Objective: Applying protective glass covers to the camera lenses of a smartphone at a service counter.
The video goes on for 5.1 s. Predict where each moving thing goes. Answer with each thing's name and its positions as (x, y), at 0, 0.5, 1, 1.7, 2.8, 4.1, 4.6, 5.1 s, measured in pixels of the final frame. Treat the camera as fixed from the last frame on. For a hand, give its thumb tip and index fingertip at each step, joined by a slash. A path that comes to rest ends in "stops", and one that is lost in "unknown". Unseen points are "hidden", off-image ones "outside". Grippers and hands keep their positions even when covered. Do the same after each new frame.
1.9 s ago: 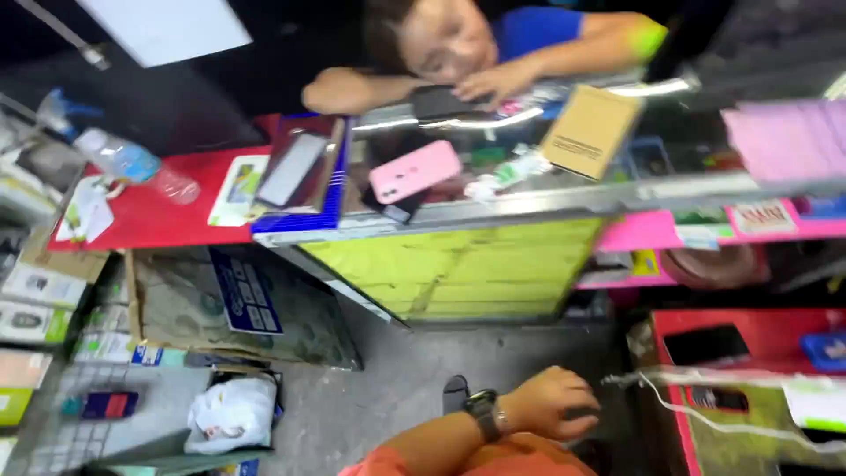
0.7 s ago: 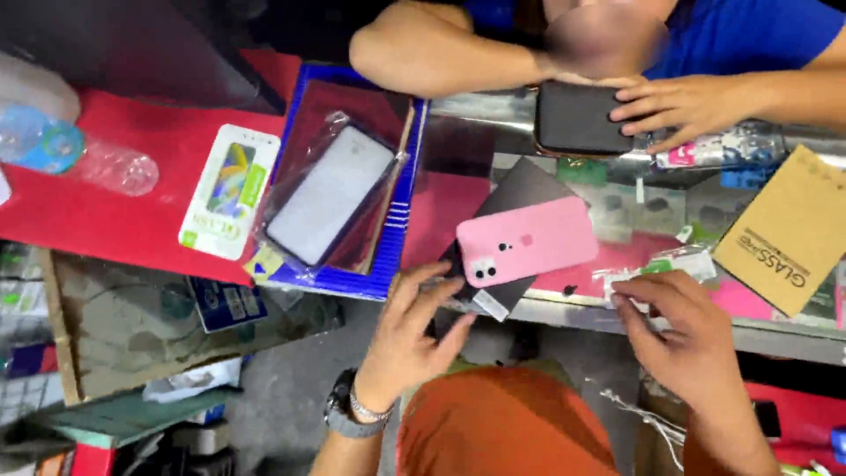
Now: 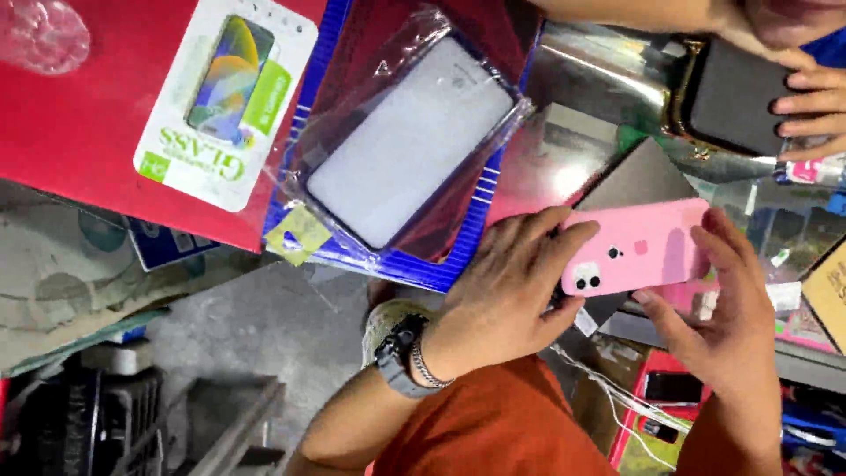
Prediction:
pink smartphone: (634, 247) (634, 252) (609, 247) (615, 244) (635, 243) stops
left hand: (575, 296)/(589, 228) (581, 300)/(590, 234) (593, 306)/(597, 230) (602, 310)/(609, 242) (578, 305)/(585, 234) (585, 302)/(590, 234) stops
right hand: (648, 301)/(695, 236) (721, 306)/(767, 258) (802, 337)/(801, 332) (783, 323)/(777, 317) (610, 287)/(606, 277) (616, 291)/(610, 281) (606, 278)/(604, 276) (608, 286)/(599, 281)

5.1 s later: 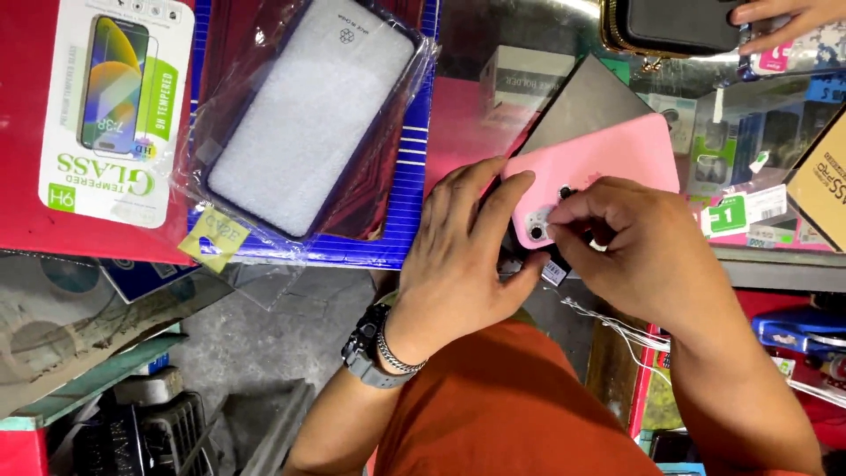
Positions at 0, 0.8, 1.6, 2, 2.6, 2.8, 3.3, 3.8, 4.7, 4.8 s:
small white wet wipe: (545, 219) (610, 232) (618, 219) (625, 221) (536, 239) (534, 239) (626, 254) (652, 278) (656, 288) (656, 290)
left hand: (540, 251)/(528, 178) (545, 250)/(528, 177) (540, 244)/(526, 175) (538, 238)/(534, 182) (535, 242)/(530, 176) (533, 243)/(529, 175) (541, 240)/(530, 176) (543, 240)/(545, 237) stops
right hand: (566, 228)/(556, 225) (621, 236)/(620, 230) (627, 221)/(628, 214) (633, 229)/(629, 218) (550, 244)/(545, 241) (550, 245)/(545, 244) (637, 258)/(636, 259) (662, 284)/(662, 280) (664, 291)/(665, 295) (666, 293)/(665, 296)

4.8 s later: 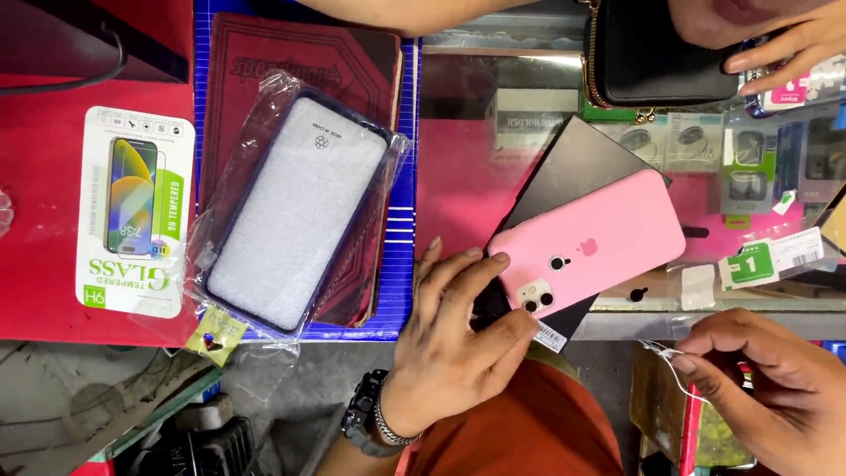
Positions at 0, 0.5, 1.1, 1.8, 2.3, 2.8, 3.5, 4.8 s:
pink smartphone: (586, 245) (587, 247) (586, 246) (581, 245) (565, 244) (547, 241) (589, 274) (589, 274)
brown cardboard screen protector box: (837, 222) (837, 222) (837, 222) (837, 222) (837, 222) (837, 222) (837, 222) outside
small white wet wipe: (669, 353) (672, 357) (669, 356) (673, 353) (657, 361) (649, 355) hidden hidden
left hand: (533, 320)/(535, 312) (533, 323)/(524, 312) (528, 321)/(534, 318) (525, 318)/(511, 319) (508, 315)/(501, 271) (479, 301)/(487, 283) (559, 385)/(537, 383) outside
right hand: (679, 358)/(680, 360) (683, 360)/(683, 361) (679, 362)/(681, 359) (682, 358)/(682, 352) (669, 365)/(663, 357) (660, 361)/(655, 350) (797, 281)/(780, 265) outside

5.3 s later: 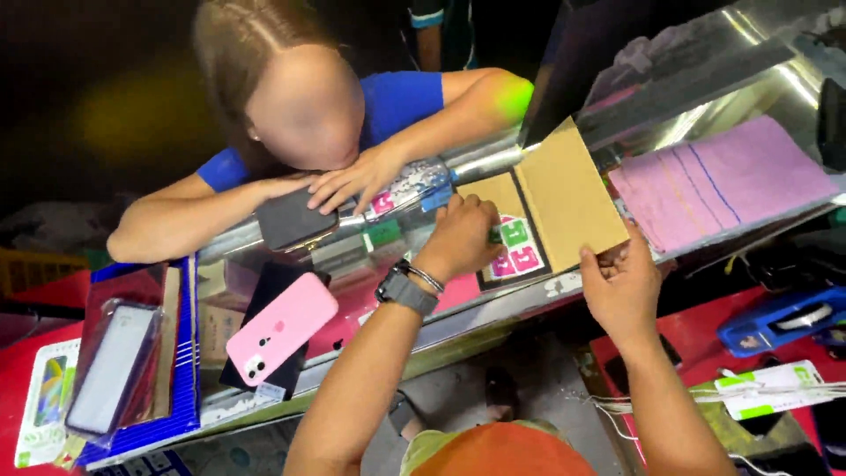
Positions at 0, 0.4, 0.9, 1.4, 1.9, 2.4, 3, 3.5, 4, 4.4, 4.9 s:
pink dry-wipe sachet: hidden hidden hidden hidden hidden hidden (404, 214) (361, 329) (413, 299) (398, 299) (409, 298)
left hand: (499, 251)/(494, 227) (481, 224)/(483, 209) (410, 193)/(407, 182) (377, 224)/(379, 219) (385, 195)/(390, 204) (382, 195)/(387, 199) (381, 221)/(379, 218) (334, 344)/(340, 335) (364, 320)/(373, 317) (375, 309)/(379, 298) (388, 307)/(387, 289)
right hand: (589, 254)/(620, 232) (575, 255)/(583, 234) (515, 264)/(525, 254) (517, 261)/(529, 248) (510, 267)/(526, 248) (512, 267)/(525, 248) (500, 265)/(501, 248) (350, 335)/(344, 337) (406, 272)/(404, 274) (401, 296)/(386, 293) (412, 281)/(405, 284)

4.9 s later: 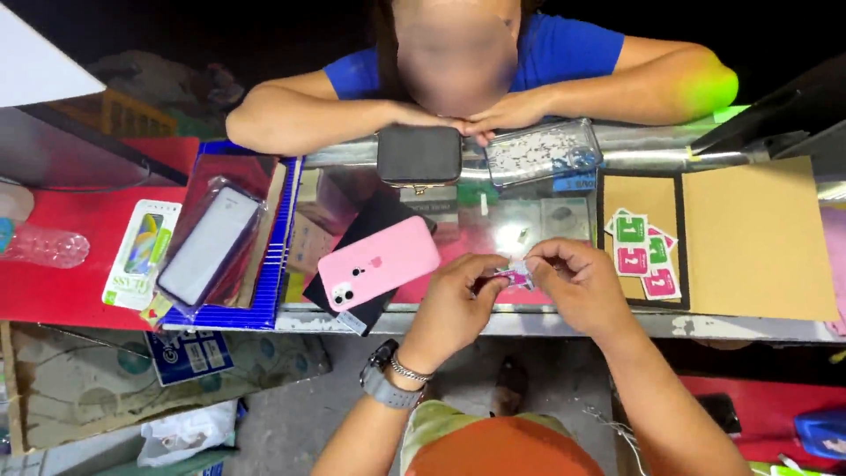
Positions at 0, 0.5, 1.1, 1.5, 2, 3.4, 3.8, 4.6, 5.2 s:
pink smartphone: (379, 263) (379, 263) (379, 263) (356, 260) stops
pink dry-wipe sachet: (514, 274) (496, 275) (481, 268) stops
small white dry wipe: hidden (523, 271) (409, 337) (369, 307) (359, 299) stops
left hand: (503, 280)/(508, 261) (489, 297)/(491, 279) (348, 338)/(358, 325) (325, 307)/(305, 257) (317, 302)/(303, 256) stops
right hand: (533, 261)/(524, 261) (524, 277)/(520, 267) (413, 340)/(413, 340) (375, 309)/(371, 307) (363, 301)/(362, 295) (363, 300)/(363, 295) (369, 298)/(373, 292) (365, 300)/(368, 296) (365, 301)/(368, 298)

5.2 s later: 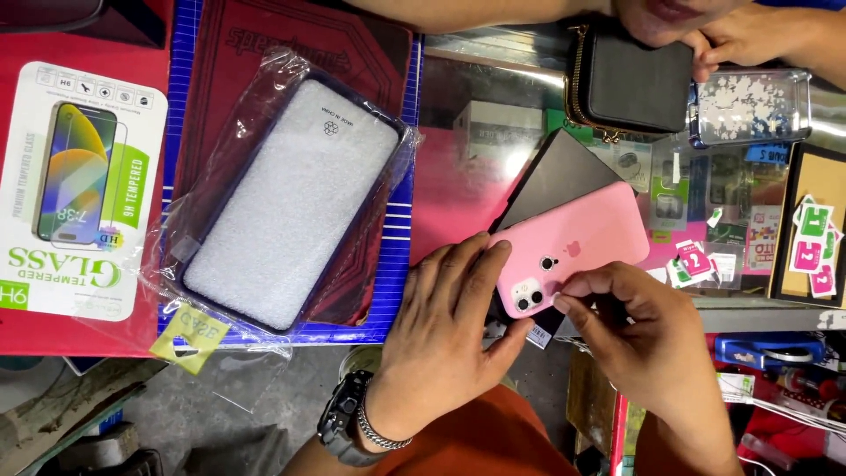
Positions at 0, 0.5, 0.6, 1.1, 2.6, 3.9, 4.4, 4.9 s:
pink smartphone: (568, 249) (570, 247) (569, 249) (573, 247) (575, 251) (582, 255) stops
small white dry wipe: (555, 295) (548, 283) (562, 285) (536, 288) (606, 292) (680, 257) hidden hidden
left hand: (531, 316)/(504, 246) (530, 316)/(503, 244) (529, 316)/(504, 244) (531, 317)/(504, 246) (531, 321)/(503, 248) (531, 326)/(509, 256) (532, 325)/(517, 244) (544, 300)/(543, 277)
right hand: (562, 305)/(565, 299) (559, 292)/(559, 288) (571, 294)/(572, 289) (546, 296)/(544, 293) (619, 298)/(617, 284) (694, 264)/(688, 253) (674, 293)/(682, 241) (592, 286)/(575, 201)

